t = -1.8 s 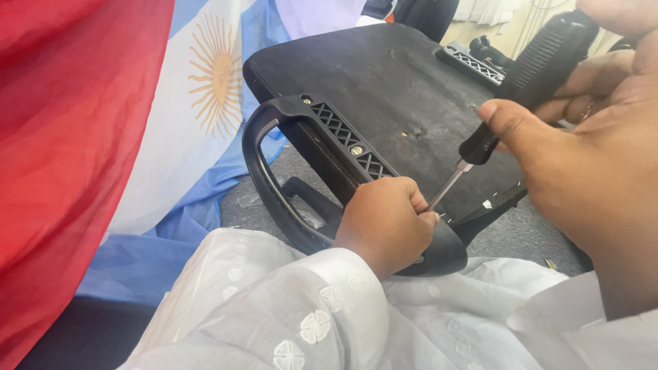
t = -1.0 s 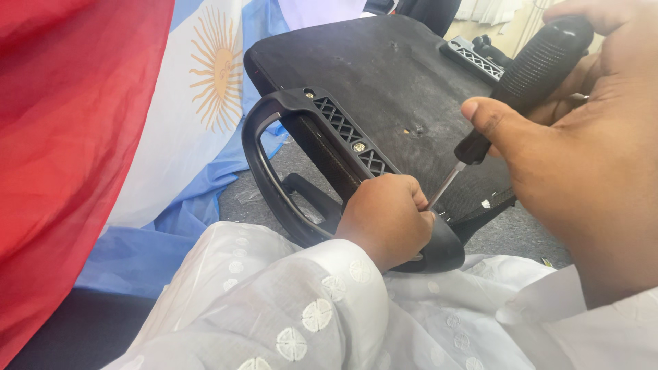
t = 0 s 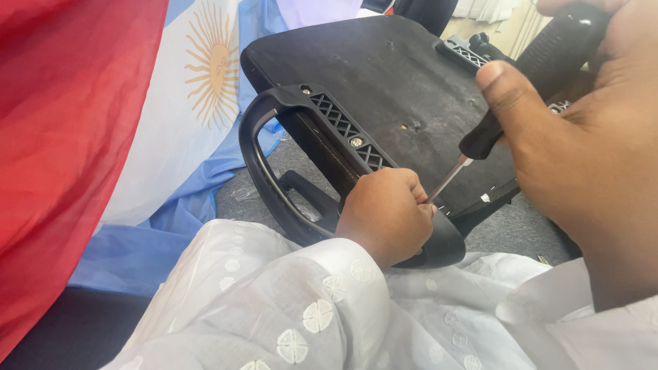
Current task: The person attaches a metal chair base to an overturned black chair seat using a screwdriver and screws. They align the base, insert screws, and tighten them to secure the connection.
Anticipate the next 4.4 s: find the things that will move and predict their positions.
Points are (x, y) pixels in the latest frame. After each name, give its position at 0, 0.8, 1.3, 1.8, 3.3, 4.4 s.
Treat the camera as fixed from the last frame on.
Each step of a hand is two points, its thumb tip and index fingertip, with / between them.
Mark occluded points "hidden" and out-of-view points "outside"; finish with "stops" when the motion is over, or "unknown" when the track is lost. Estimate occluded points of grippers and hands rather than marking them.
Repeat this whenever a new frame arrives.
black-handled screwdriver: (509, 109) (508, 99) (509, 107) (513, 104) (524, 101) (519, 109)
right hand: (487, 68)/(524, 18) (501, 83)/(506, 55) (495, 93)/(552, 48) (497, 91)/(549, 25) (524, 93)/(558, 36) (523, 61)/(537, 36)

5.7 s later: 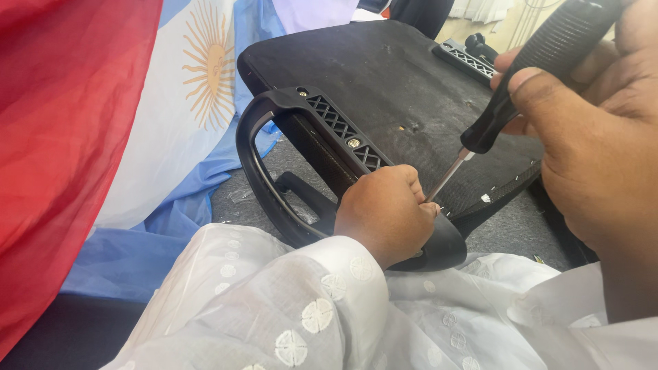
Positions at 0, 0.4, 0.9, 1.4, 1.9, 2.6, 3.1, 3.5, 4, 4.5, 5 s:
black-handled screwdriver: (505, 101) (509, 100) (499, 96) (507, 101) (505, 102) (513, 106) (514, 106) (521, 112) (519, 110) (526, 114) (511, 112)
right hand: (523, 72)/(545, 18) (509, 75)/(543, 25) (507, 78)/(518, 31) (498, 74)/(541, 48) (519, 73)/(517, 61) (512, 94)/(552, 80) (512, 105)/(557, 49) (517, 105)/(586, 49) (519, 113)/(590, 64) (510, 112)/(547, 89) (501, 117)/(571, 32)

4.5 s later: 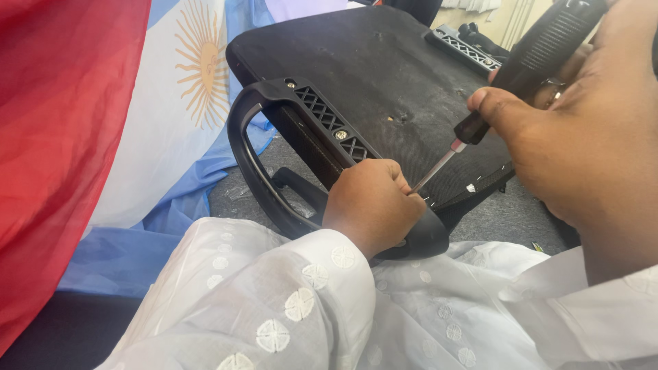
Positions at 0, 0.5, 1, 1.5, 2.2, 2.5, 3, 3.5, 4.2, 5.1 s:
black-handled screwdriver: (495, 99) (476, 97) (468, 94) (476, 97) (478, 96) (491, 103) (479, 96) (488, 104) (467, 102) (570, 105)
brass screw: hidden hidden hidden hidden (411, 201) (415, 204) (344, 182) (273, 160) stops
left hand: (413, 205)/(406, 211) (414, 204)/(405, 208) (413, 204)/(409, 208) (419, 203)/(409, 206) (414, 216)/(412, 206) (416, 219)/(409, 194) (424, 204)/(414, 214) (424, 233)/(406, 182) (416, 203)/(410, 209) (454, 232)/(409, 196)
right hand: (479, 97)/(515, 73) (466, 102)/(528, 14) (449, 92)/(526, 21) (464, 90)/(547, 25) (466, 97)/(545, 7) (478, 95)/(574, 20) (474, 118)/(458, 68) (461, 115)/(472, 82) (465, 116)/(453, 72) (595, 54)/(596, 62)

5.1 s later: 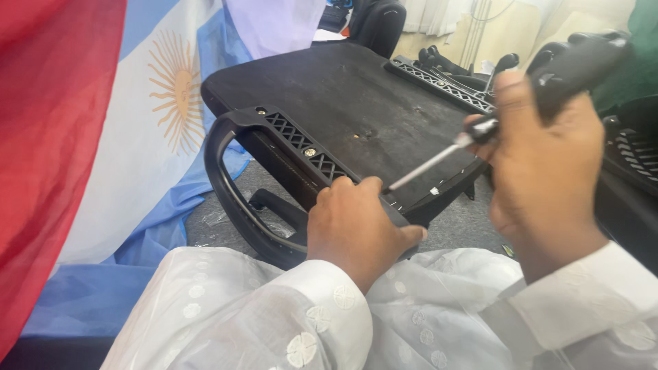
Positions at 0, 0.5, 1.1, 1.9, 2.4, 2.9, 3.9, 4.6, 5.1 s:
black-handled screwdriver: (501, 119) (498, 189) (471, 200) (469, 215) (465, 217) (413, 157) (376, 140) hidden hidden
black chair seat with armrests: (355, 128) (349, 130) (360, 141) (356, 142) (356, 147) (360, 137) stops
brass screw: hidden hidden hidden hidden hidden hidden hidden (432, 130) (482, 116)
left hand: (419, 241)/(377, 209) (377, 251)/(349, 202) (251, 241)/(254, 172) (251, 196)/(232, 208) (257, 209)/(235, 218) (340, 136)/(319, 151) (368, 142)/(345, 137) (442, 82)/(443, 110) (473, 70)/(481, 102)
right hand: (512, 75)/(517, 81) (516, 132)/(496, 151) (474, 137)/(453, 159) (472, 170)/(463, 186) (451, 174)/(445, 189) (408, 137)/(408, 139) (427, 138)/(395, 157) (540, 104)/(466, 115) (573, 123)/(517, 127)

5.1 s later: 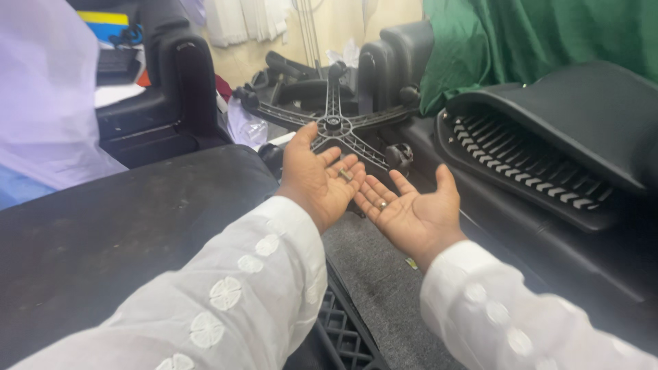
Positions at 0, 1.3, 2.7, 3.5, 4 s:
five-legged chair base with gas lift and metal plate: (333, 142) (333, 157) (353, 150) (361, 59) (172, 51)
left hand: (310, 126)/(341, 150) (375, 183)/(365, 190) (321, 184)/(314, 179) (335, 142)/(281, 125) (150, 186)/(117, 152)
right hand: (445, 166)/(391, 172) (379, 191)/(401, 184) (352, 170)/(347, 175) (375, 90)/(354, 107) unknown

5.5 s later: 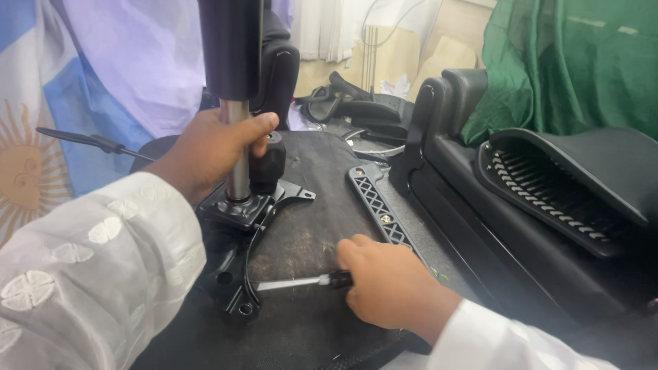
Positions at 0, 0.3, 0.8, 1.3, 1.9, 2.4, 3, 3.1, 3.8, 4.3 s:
black-handled screwdriver: (334, 280) (297, 255) (292, 237) (296, 224) (300, 217) (300, 224) (303, 224) (305, 222) (324, 212) (316, 213)
five-legged chair base with gas lift and metal plate: (232, 72) (243, 60) (271, 69) (260, 62) (258, 61) (264, 69) (263, 65) (265, 65) (259, 86) (256, 80)
left hand: (272, 117)/(259, 142) (272, 96)/(270, 113) (284, 123)/(264, 124) (224, 264)/(198, 236) (218, 270)/(197, 240) (215, 264)/(200, 235) (211, 263)/(198, 236) (211, 261)/(200, 236) (207, 255)/(198, 239) (203, 248)/(194, 245)
right hand: (353, 292)/(349, 268) (274, 289)/(295, 236) (295, 263)/(301, 223) (298, 247)/(302, 209) (302, 239)/(307, 212) (306, 248)/(304, 217) (309, 247)/(301, 212) (309, 247)/(304, 210) (322, 239)/(327, 230) (321, 242)/(320, 230)

